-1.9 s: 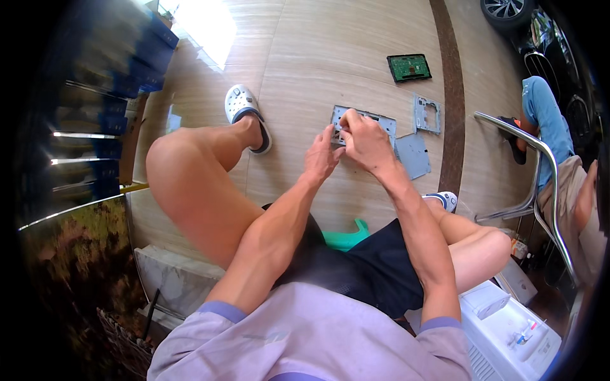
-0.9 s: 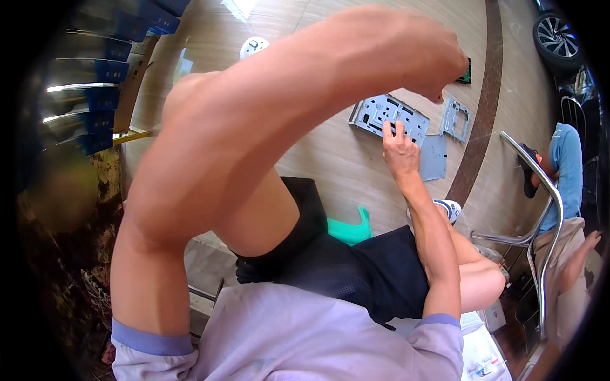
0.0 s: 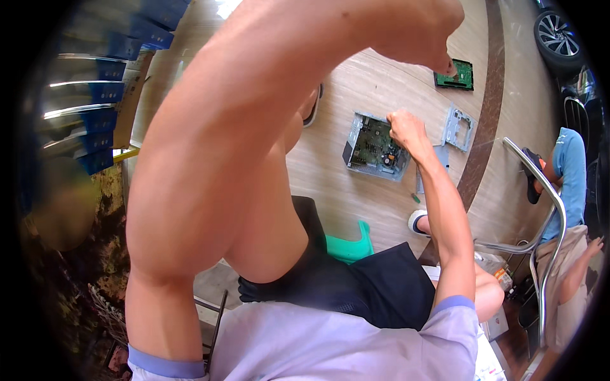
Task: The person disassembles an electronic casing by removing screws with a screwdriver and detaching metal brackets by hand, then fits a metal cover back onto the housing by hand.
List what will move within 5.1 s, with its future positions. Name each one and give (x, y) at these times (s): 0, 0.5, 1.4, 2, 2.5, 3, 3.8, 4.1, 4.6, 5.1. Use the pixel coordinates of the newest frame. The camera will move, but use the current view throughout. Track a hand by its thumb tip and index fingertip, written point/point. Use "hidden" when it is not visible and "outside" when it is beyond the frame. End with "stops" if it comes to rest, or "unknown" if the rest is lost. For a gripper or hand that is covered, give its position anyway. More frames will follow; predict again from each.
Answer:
metal electronics housing: (377, 147) (380, 134) (375, 129) stops
metal bracket with cutouts: (458, 129) (458, 129) (451, 132) (459, 131) (484, 139) (511, 155) (490, 170) (460, 169) (444, 184) (435, 191)
red-handled screwdriver: hidden hidden (451, 165) (460, 165) (485, 191) (501, 230) (489, 244) (471, 238) (462, 248) (461, 251)
left hand: (443, 62)/(415, 38) (456, 74)/(442, 43) (455, 135)/(460, 91) (455, 100)/(464, 69) (470, 115)/(467, 74) (501, 150)/(480, 110) (481, 173)/(456, 152) (453, 167)/(435, 159) (441, 173)/(423, 171) (427, 183)/(417, 181)
right hand: (396, 127)/(394, 125) (401, 110)/(395, 99) (456, 135)/(466, 138) (469, 140)/(469, 143) (495, 151)/(496, 151) (517, 172)/(524, 167) (499, 190)/(503, 173) (473, 182)/(475, 168) (458, 192)/(456, 190) (453, 199)/(452, 194)

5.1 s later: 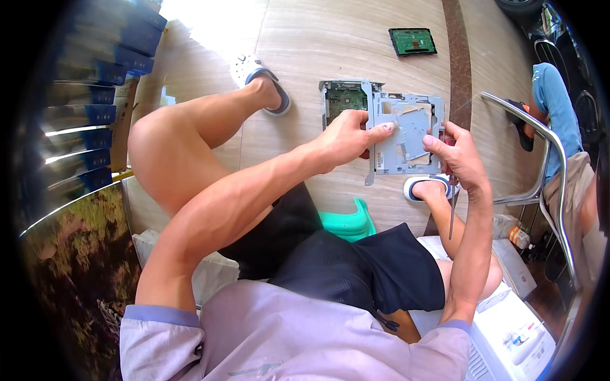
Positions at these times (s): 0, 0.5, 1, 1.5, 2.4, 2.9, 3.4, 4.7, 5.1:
metal bracket with cutouts: (406, 133) (410, 135) (409, 132) (390, 121) (363, 110) stops
left hand: (394, 126)/(389, 132) (374, 100)/(388, 133) (360, 92)/(383, 128) (388, 181)/(373, 173) (350, 229)/(351, 219) (334, 214)/(335, 204) (313, 196)/(313, 188) (255, 155)/(256, 150) (263, 155)/(263, 150)
right hand: (426, 137)/(429, 138) (431, 133)/(437, 126) (429, 128)/(435, 116) (406, 109)/(402, 93) (367, 91)/(355, 81) (367, 93)/(356, 83) (365, 91)/(356, 83) (368, 92)/(360, 86) (367, 90)/(361, 76)

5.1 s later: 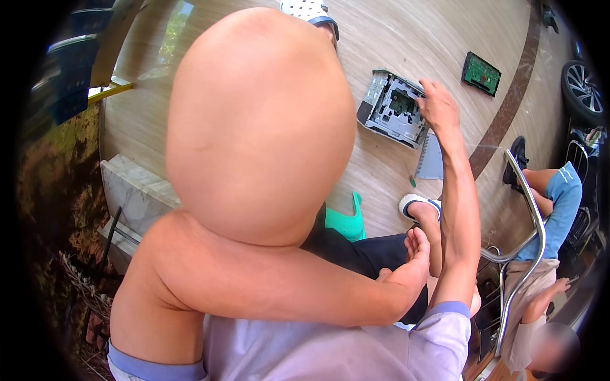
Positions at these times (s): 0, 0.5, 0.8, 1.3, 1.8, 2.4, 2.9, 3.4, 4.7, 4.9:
metal electronics housing: (394, 109) (394, 109) (394, 109) (394, 109) (394, 109) (394, 109) (394, 109) (397, 112) (402, 76) (403, 75)
metal bracket with cutouts: (399, 110) (401, 109) (400, 108) (400, 107) (400, 107) (397, 106) (391, 107) (390, 125) (397, 85) (399, 84)
red-handled screwdriver: hidden (416, 177) (404, 167) (398, 159) (400, 157) (408, 174) (412, 186) (415, 172) (410, 140) (410, 139)
left hand: (299, 142)/(299, 133) (328, 160)/(328, 150) (355, 183)/(356, 172) (371, 203)/(372, 193) (383, 223)/(385, 214) (402, 250)/(407, 241) (435, 22)/(417, 12) (381, 97)/(367, 92) (369, 91)/(362, 62) (375, 90)/(364, 60)
right hand: (421, 99)/(422, 82) (405, 122)/(412, 115) (384, 114)/(397, 106) (385, 109)/(388, 111) (386, 106)/(388, 109) (421, 129)/(427, 123) (422, 136)/(428, 141) (416, 127)/(410, 141) (419, 86)/(432, 99) (421, 86)/(432, 99)

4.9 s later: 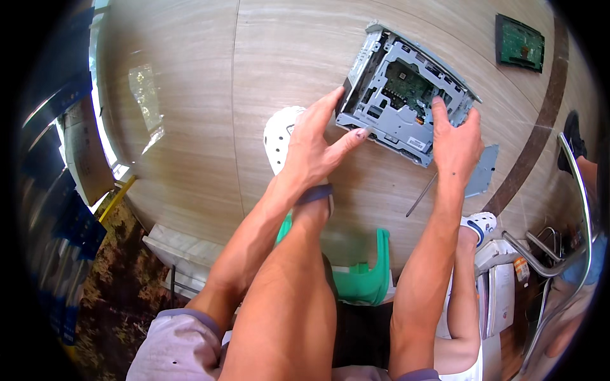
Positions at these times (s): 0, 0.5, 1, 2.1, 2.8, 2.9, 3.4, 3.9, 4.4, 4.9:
metal bracket with cutouts: (406, 101) (408, 101) (410, 104) (419, 99) (417, 102) (415, 101) (409, 100) (395, 97) (390, 97) (409, 99)
red-handled screwdriver: (429, 186) (430, 183) (425, 183) (440, 179) (436, 184) (439, 186) (443, 198) (446, 209) (442, 205) hidden
left hand: (366, 137)/(340, 90) (377, 128)/(342, 83) (376, 129)/(344, 84) (392, 145)/(352, 85) (381, 143)/(346, 86) (380, 143)/(346, 87) (368, 139)/(340, 89) (356, 128)/(336, 88) (351, 125)/(334, 90) (367, 131)/(341, 88)
right hand: (437, 100)/(458, 109) (442, 101)/(454, 114) (441, 101)/(458, 112) (399, 108)/(417, 114) (393, 114)/(408, 113) (392, 114)/(406, 113) (386, 111)/(399, 111) (373, 104)/(391, 114) (371, 102)/(390, 110) (377, 104)/(401, 111)

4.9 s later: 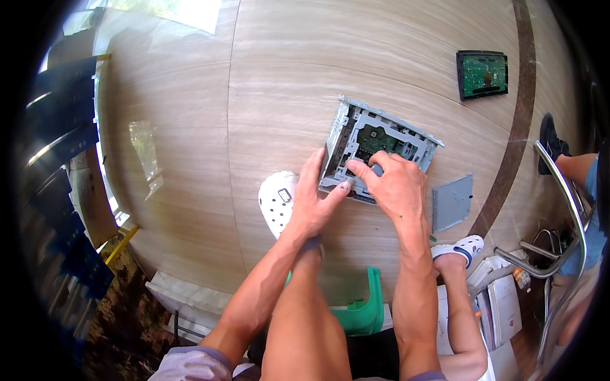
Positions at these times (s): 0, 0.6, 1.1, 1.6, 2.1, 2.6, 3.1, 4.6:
red-handled screwdriver: hidden hidden hidden hidden (428, 211) (429, 240) (429, 256) (416, 263)
left hand: (346, 187)/(321, 150) (348, 187)/(322, 151) (352, 185)/(323, 150) (357, 185)/(325, 148) (346, 179)/(321, 148) (339, 174)/(321, 146) (337, 174)/(321, 148) (360, 230)/(365, 201)
right hand: (352, 165)/(374, 166) (351, 164)/(377, 168) (357, 163)/(377, 164) (362, 166)/(377, 162) (412, 183)/(423, 175) (452, 230)/(452, 230) (440, 209)/(441, 208) (417, 231)/(419, 227)

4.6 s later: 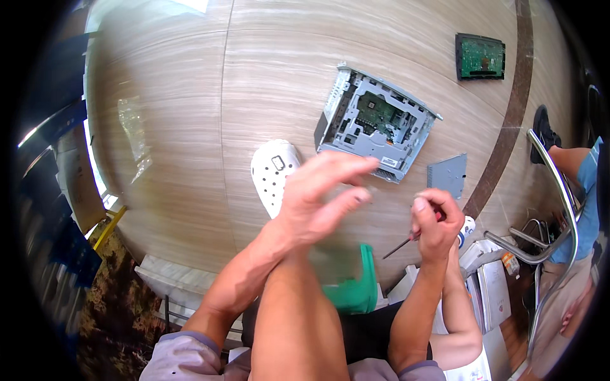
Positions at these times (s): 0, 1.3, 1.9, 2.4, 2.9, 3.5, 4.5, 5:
red-handled screwdriver: (416, 234) (445, 230) (432, 210) (431, 200) (404, 218) (403, 236) (392, 251) (401, 249)
small screw: hidden (350, 169) (351, 171) (353, 168) (340, 190) (347, 189) hidden hidden
left hand: (362, 196)/(368, 165) (343, 162)/(358, 176) (346, 162)/(362, 178) (345, 160)/(358, 173) (336, 181)/(345, 194) (343, 184)/(348, 197) (353, 185)/(360, 201) (361, 191)/(362, 211)
right hand: (417, 202)/(418, 197) (565, 261)/(548, 243) (559, 255)/(550, 204) (555, 229)/(544, 177) (480, 237)/(466, 200) (365, 213)/(361, 198) (358, 211)/(356, 194) (368, 214)/(364, 200)

